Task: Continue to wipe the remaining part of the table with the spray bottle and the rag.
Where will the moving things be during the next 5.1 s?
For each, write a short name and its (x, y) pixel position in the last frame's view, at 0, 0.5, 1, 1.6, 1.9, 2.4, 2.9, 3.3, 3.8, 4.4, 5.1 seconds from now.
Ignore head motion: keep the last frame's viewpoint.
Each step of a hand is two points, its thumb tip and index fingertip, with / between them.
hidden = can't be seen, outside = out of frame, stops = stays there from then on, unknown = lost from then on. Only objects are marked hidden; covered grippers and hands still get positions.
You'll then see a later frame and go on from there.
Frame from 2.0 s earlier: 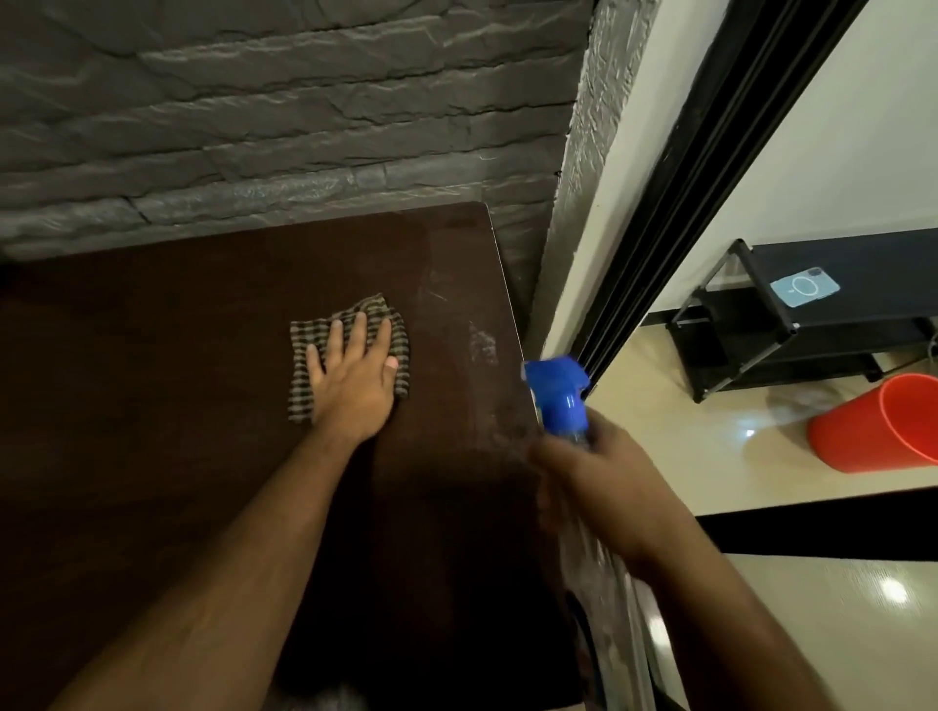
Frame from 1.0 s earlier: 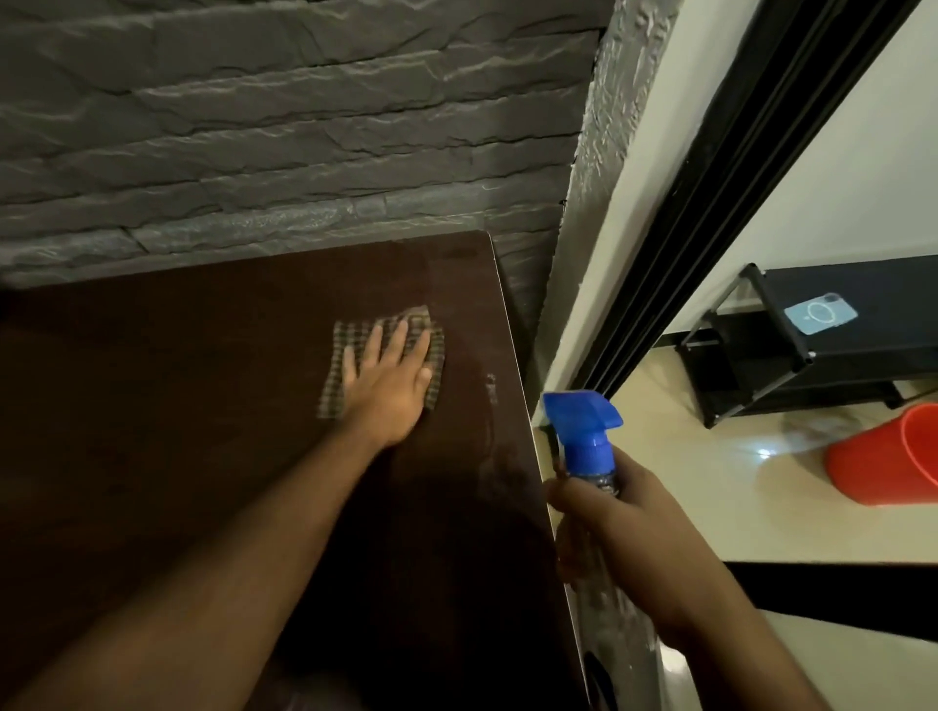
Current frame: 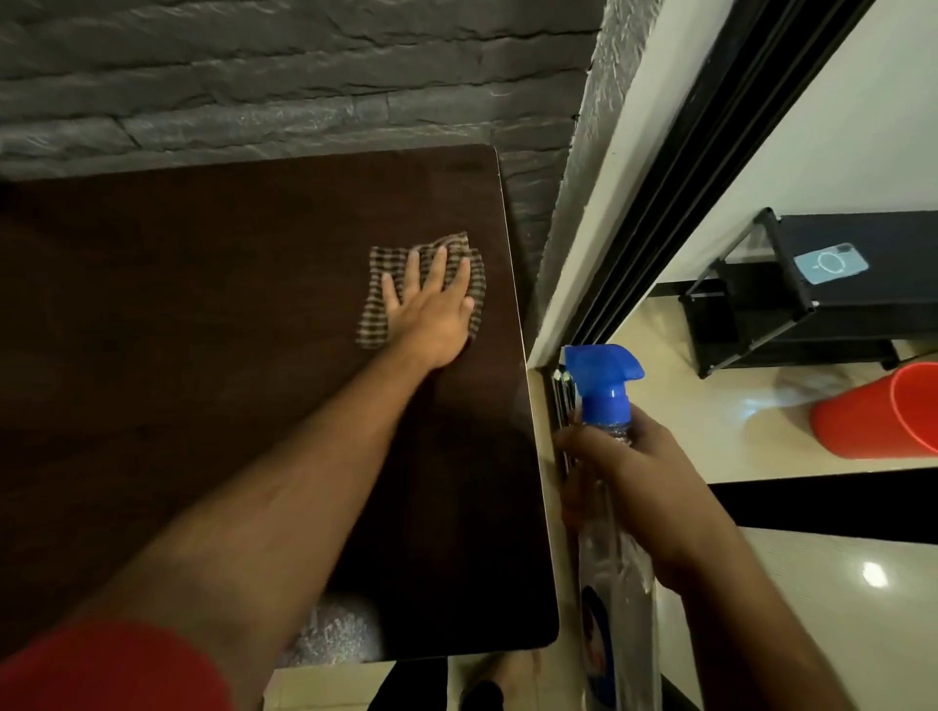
checkered rag: (421, 292) (415, 304) (378, 278) (343, 205) (343, 206) (350, 193) (431, 172) (380, 175) (433, 170) (477, 191) (459, 291)
clear spray bottle with blue nozzle: (613, 545) (618, 549) (555, 468) (500, 231) (536, 246) (535, 318) (527, 315) (537, 301) (497, 313) (528, 336) (536, 380)
left hand: (466, 295)/(462, 255) (468, 307)/(462, 265) (420, 282)/(417, 242) (380, 200)/(359, 168) (381, 202)/(362, 169) (388, 185)/(367, 158) (480, 182)/(473, 152) (418, 173)/(410, 149) (463, 170)/(463, 143) (516, 207)/(526, 181) (483, 295)/(496, 254)
right hand: (555, 436)/(565, 422) (560, 440)/(568, 423) (504, 388)/(512, 370) (441, 133)/(459, 127) (489, 155)/(509, 148) (490, 222)/(503, 211) (486, 230)/(498, 213) (490, 227)/(503, 215) (457, 236)/(469, 222) (497, 260)/(506, 242) (498, 301)/(512, 290)

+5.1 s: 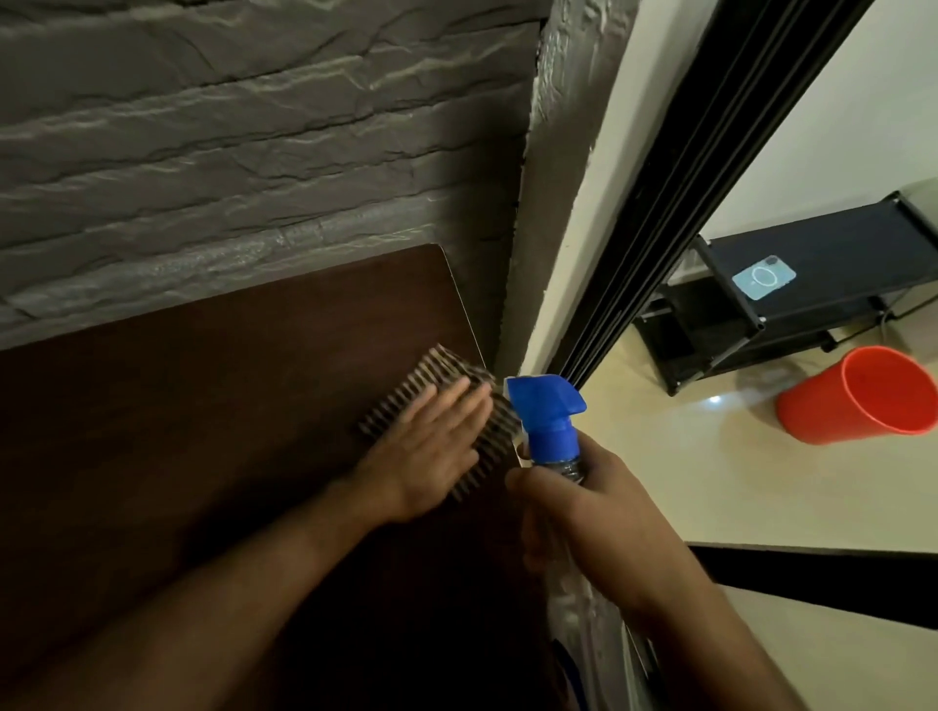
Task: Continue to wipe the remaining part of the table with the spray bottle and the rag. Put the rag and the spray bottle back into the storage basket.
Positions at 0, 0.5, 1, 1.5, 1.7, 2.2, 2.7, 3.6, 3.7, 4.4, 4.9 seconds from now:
checkered rag: (440, 418) (443, 475) outside outside outside outside hidden outside outside stops
clear spray bottle with blue nozzle: (575, 579) (586, 662) outside hidden hidden hidden outside outside outside outside outside
left hand: (467, 419)/(470, 368) (507, 518)/(500, 459) outside outside outside unknown
right hand: (507, 484)/(516, 459) (515, 561)/(527, 530) outside unknown

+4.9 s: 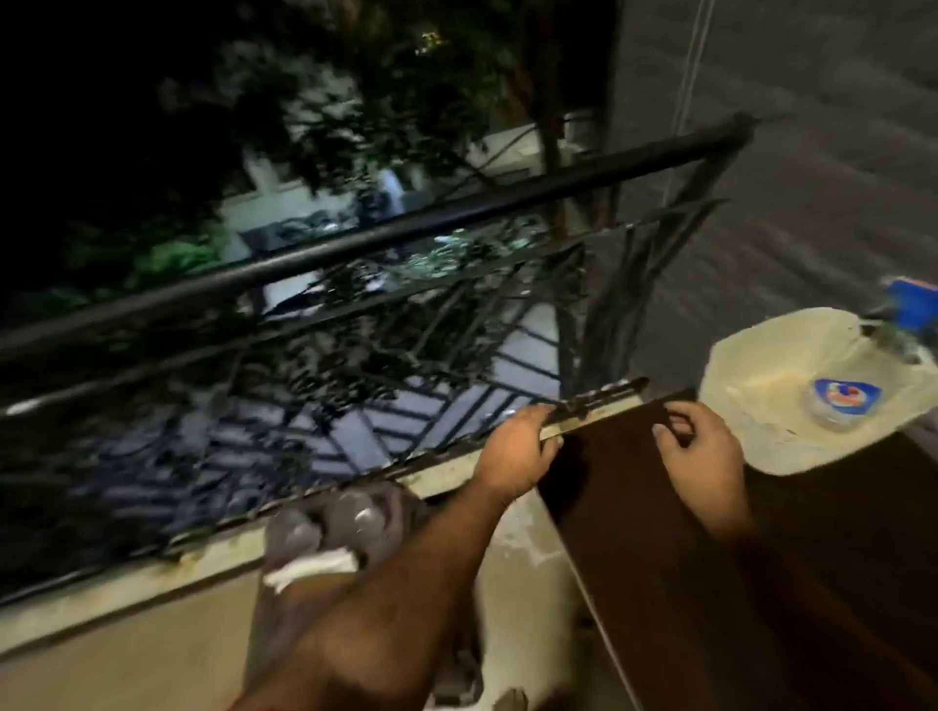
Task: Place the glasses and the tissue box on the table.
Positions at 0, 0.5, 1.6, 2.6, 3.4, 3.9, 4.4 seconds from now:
clear drinking glass: (295, 532) (295, 532) (320, 495) outside outside outside outside
clear drinking glass: (362, 517) (362, 517) (392, 489) outside outside outside outside
left hand: (557, 438)/(548, 407) (278, 569)/(269, 543) (327, 520)/(316, 467) outside outside outside outside
right hand: (659, 430)/(667, 412) (389, 539)/(394, 515) (364, 506)/(385, 470) outside outside outside outside

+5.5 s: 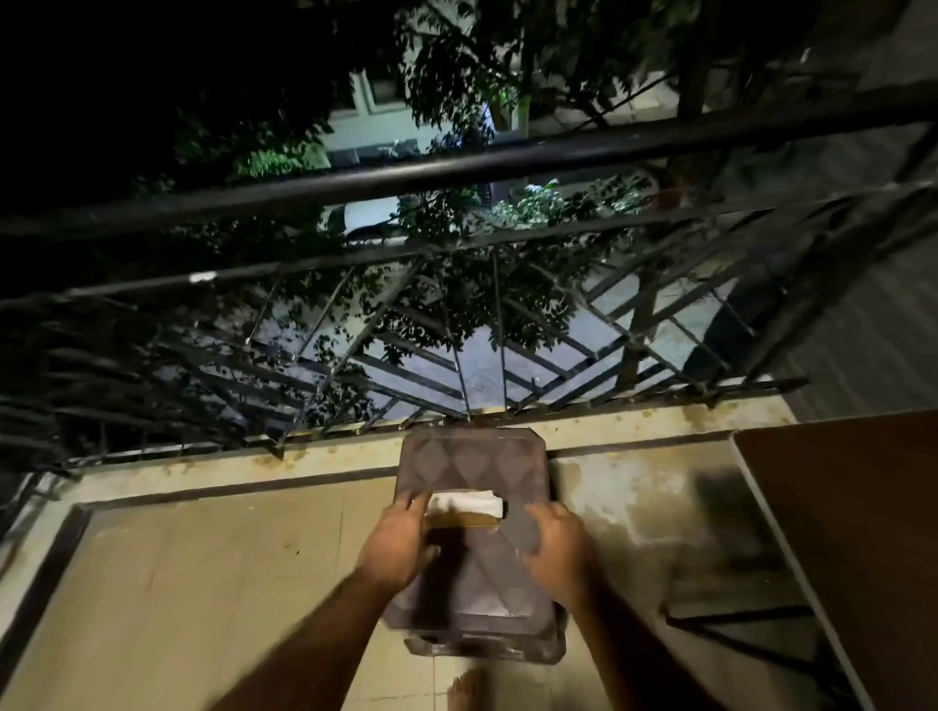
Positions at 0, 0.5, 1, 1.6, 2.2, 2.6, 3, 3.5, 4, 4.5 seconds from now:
wooden tissue holder with white tissues: (463, 510) (457, 511) (603, 530) outside outside outside outside outside stops
left hand: (437, 547)/(428, 489) (440, 521)/(447, 488) (588, 537)/(598, 514) outside outside outside outside outside outside outside

